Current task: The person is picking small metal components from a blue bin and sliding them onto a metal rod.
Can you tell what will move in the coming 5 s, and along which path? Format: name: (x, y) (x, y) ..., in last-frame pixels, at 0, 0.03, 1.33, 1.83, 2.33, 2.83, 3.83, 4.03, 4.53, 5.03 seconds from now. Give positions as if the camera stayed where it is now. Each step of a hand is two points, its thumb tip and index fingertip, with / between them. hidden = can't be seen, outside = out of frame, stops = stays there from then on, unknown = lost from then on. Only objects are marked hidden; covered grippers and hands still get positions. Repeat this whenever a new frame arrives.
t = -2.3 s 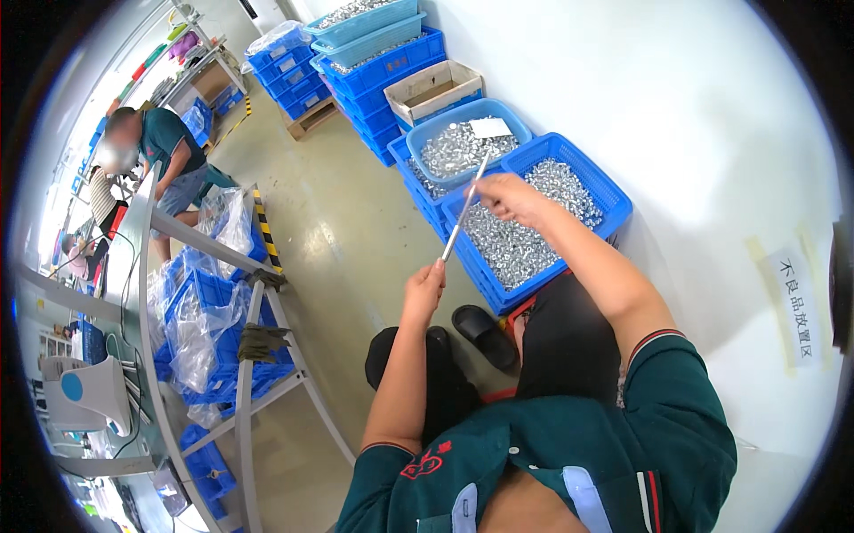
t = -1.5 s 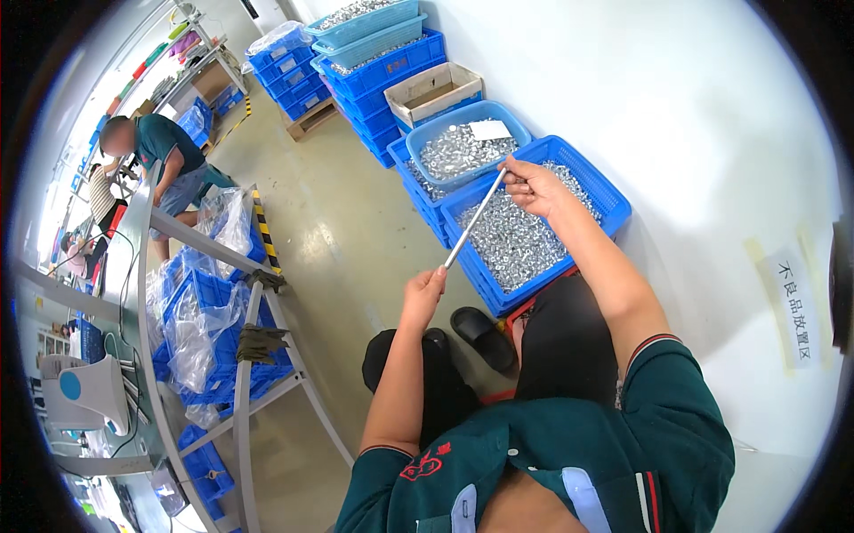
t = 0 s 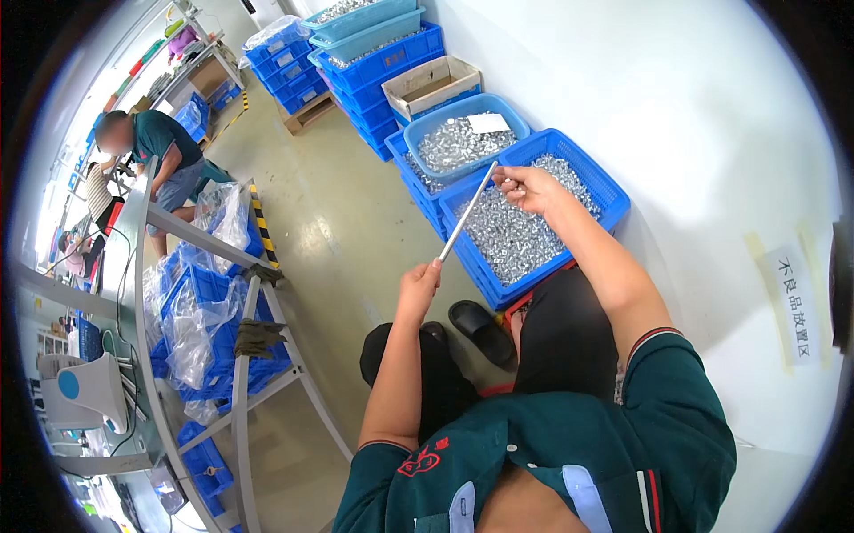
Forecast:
handful of small metal components: (512, 187) (511, 186) (508, 172) (508, 181) (511, 186) (517, 179) (515, 178) (498, 198) (513, 175) (514, 177)
right hand: (505, 167)/(497, 173) (505, 165)/(497, 171) (499, 152)/(490, 159) (505, 168)/(500, 175) (504, 167)/(499, 172) (510, 153)/(502, 163) (502, 154)/(497, 163) (481, 185)/(476, 192) (506, 155)/(500, 166) (510, 152)/(504, 157)

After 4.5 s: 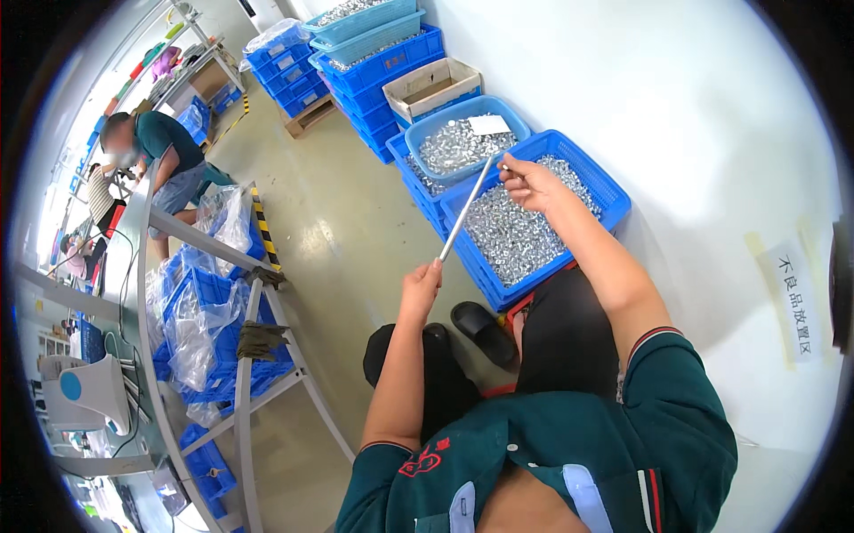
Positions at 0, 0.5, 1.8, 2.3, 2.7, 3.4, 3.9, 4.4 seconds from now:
handful of small metal components: (512, 177) (514, 179) (519, 181) (486, 209) (499, 179) hidden hidden hidden
right hand: (505, 157)/(500, 168) (510, 154)/(503, 159) (506, 155)/(504, 166) (473, 200)/(463, 203) (498, 170)/(493, 165) (504, 156)/(498, 143) (498, 162)/(483, 154) (512, 145)/(491, 150)

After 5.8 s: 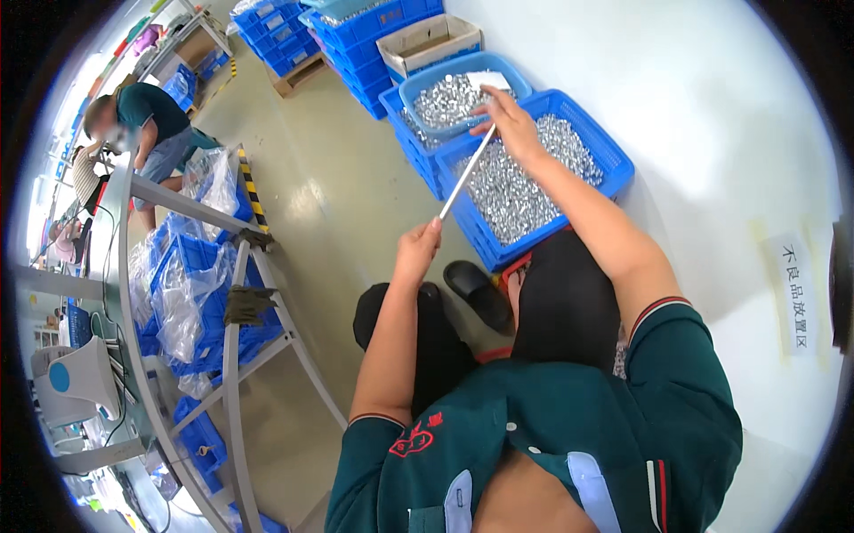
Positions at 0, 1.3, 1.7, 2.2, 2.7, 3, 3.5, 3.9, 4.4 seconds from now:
metal rod: (468, 171) (482, 163) (475, 158) (454, 151) (457, 163) (465, 161) (462, 153) (469, 164) (479, 166)
handful of small metal components: hidden hidden hidden hidden hidden (498, 206) (510, 186) (518, 170) (529, 132)
right hand: (494, 103)/(484, 90) (514, 98)/(498, 89) (488, 114)/(476, 111) (486, 171)/(487, 157) (479, 206)/(477, 192) (486, 201)/(488, 194) (504, 168)/(497, 171) (510, 149)/(503, 151) (518, 98)/(508, 108)

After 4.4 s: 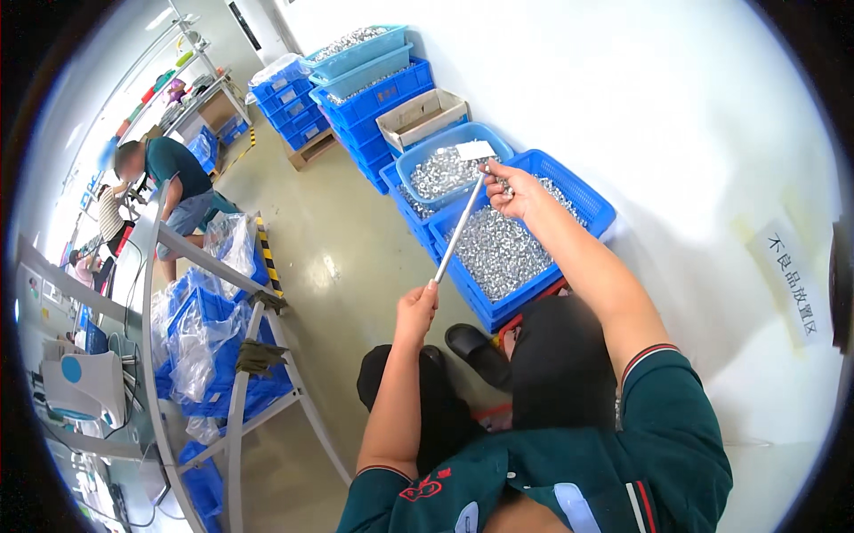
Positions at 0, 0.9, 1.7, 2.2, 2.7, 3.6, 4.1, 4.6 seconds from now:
metal rod: (460, 227) (460, 209) (466, 217) (459, 215) (456, 214) (466, 222) stops
left hand: (433, 281)/(434, 304) (441, 263)/(445, 285) (436, 270)/(438, 295) stops
right hand: (491, 160)/(484, 171) (482, 181)/(476, 186) (494, 156)/(483, 162) (480, 168)/(472, 176) (491, 170)/(486, 177) (490, 158)/(491, 168) (488, 177)/(483, 184) (495, 157)/(491, 169)

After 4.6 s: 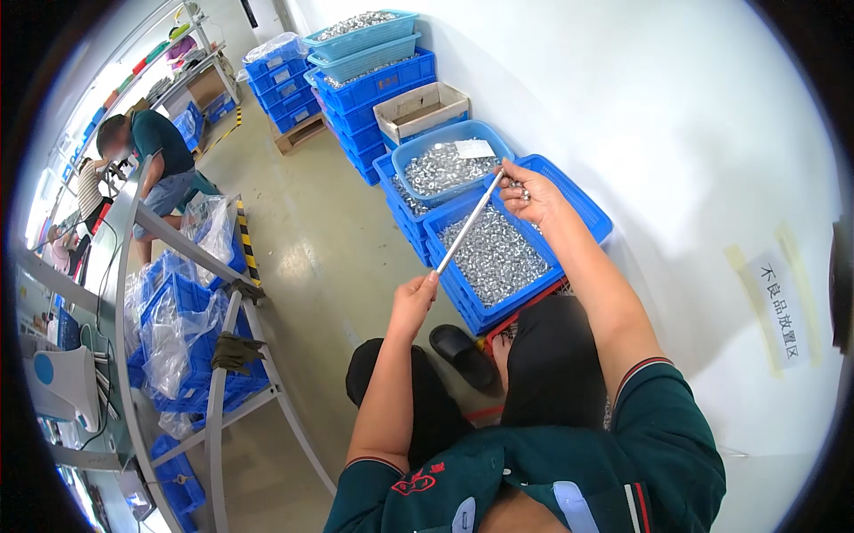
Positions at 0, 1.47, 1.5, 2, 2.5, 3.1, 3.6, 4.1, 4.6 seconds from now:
metal rod: (471, 221) (464, 227) (464, 229) (455, 219) (463, 223) (467, 233) (464, 224) (455, 220) (453, 223)
right hand: (506, 160)/(500, 172) (498, 166)/(495, 176) (495, 171)/(495, 178) (491, 186)/(487, 190) (505, 159)/(502, 175) (495, 173)/(500, 182) (499, 170)/(494, 174) (493, 181)/(488, 193) (502, 166)/(501, 181)

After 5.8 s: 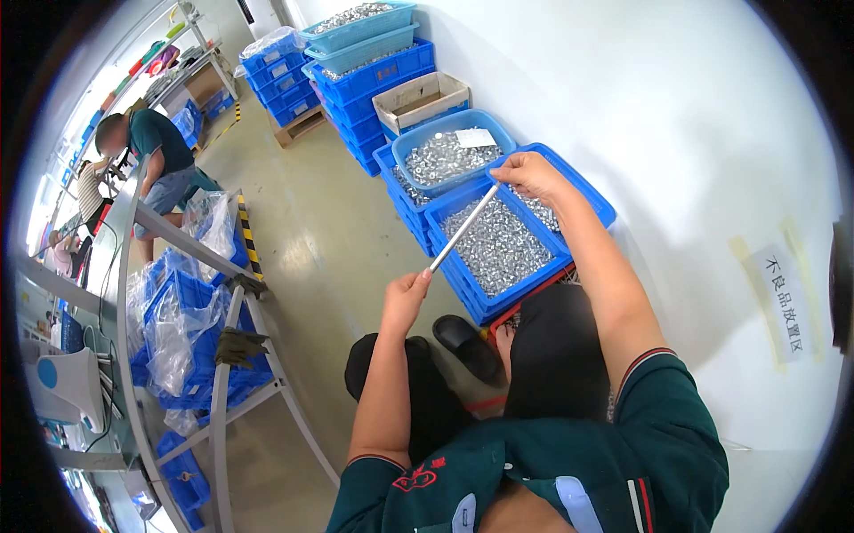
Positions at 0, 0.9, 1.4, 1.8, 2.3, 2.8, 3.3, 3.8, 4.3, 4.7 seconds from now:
metal rod: (464, 227) (459, 217) (449, 208) (489, 190) (475, 281) (447, 229) (452, 214) (464, 214) (462, 214) (468, 212)
handful of small metal components: (515, 185) (511, 180) (506, 198) (490, 255) (528, 208) (502, 224) (510, 191) (511, 181) (511, 177) (519, 179)
left hand: (427, 270)/(423, 294) (425, 267)/(424, 292) (424, 259)/(426, 284) (462, 213)/(471, 246) (443, 307)/(454, 337) (425, 258)/(434, 284) (419, 260)/(425, 286) (427, 269)/(426, 293) (427, 270)/(426, 291) (433, 266)/(431, 289)
right hand: (493, 171)/(502, 176) (492, 157)/(492, 163) (486, 185)/(480, 194) (476, 234)/(476, 251) (524, 182)/(515, 191) (494, 207)/(488, 211) (493, 168)/(490, 178) (499, 153)/(491, 162) (494, 153)/(491, 164) (502, 151)/(492, 162)

